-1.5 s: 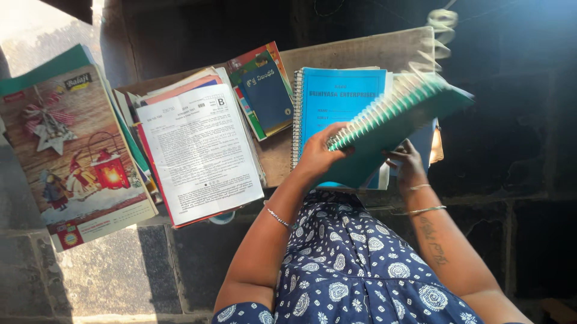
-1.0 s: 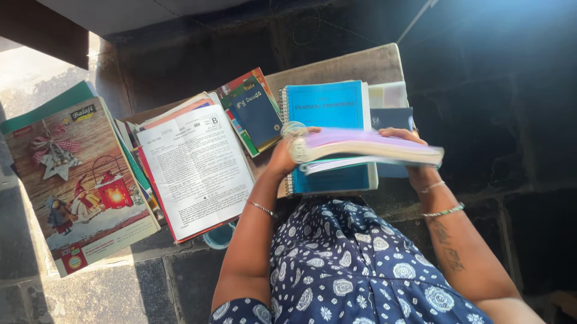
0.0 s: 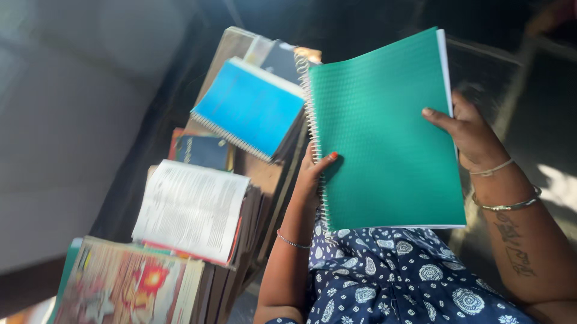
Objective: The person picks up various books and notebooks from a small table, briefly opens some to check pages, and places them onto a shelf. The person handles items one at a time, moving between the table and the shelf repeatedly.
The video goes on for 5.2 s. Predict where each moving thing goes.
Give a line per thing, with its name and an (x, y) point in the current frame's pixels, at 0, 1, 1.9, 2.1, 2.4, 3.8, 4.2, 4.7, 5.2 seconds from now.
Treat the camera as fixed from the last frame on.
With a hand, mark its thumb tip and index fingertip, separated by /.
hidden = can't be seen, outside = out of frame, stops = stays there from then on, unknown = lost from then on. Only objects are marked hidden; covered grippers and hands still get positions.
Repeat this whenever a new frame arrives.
green spiral notebooks: (383, 140) outside hidden hidden hidden hidden hidden hidden hidden
left hand: (334, 156)/(328, 139) outside outside outside unknown
right hand: (425, 112)/(422, 95) outside unknown

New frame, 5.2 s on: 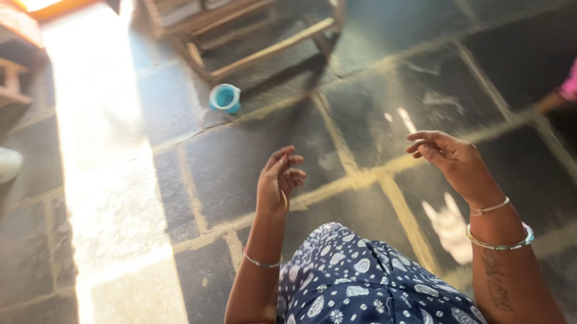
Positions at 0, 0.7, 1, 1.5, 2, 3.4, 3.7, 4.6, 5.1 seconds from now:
blue spiral notebooks: outside outside outside outside outside outside outside (391, 26) (426, 196)
left hand: (283, 157)/(291, 149) (222, 26)/(228, 22) (209, 6)/(214, 3) outside outside outside outside outside (469, 107)/(456, 141)
right hand: (422, 150)/(412, 141) outside outside outside outside outside outside (355, 41)/(392, 56) (380, 212)/(397, 257)

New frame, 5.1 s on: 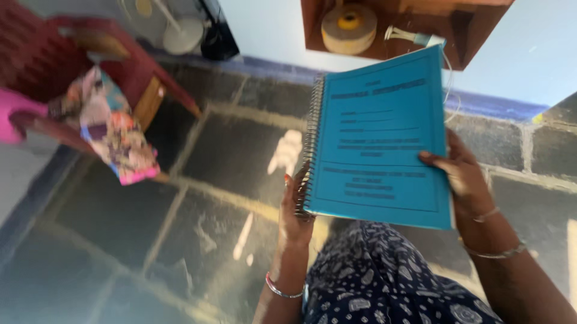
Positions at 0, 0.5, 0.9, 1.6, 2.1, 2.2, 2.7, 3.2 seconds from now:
blue spiral notebooks: (380, 142) outside outside outside outside outside outside outside
left hand: (285, 179)/(309, 168) (385, 43)/(393, 48) outside outside outside outside outside outside
right hand: (420, 154)/(427, 124) (485, 20)/(498, 1) outside outside outside outside outside outside

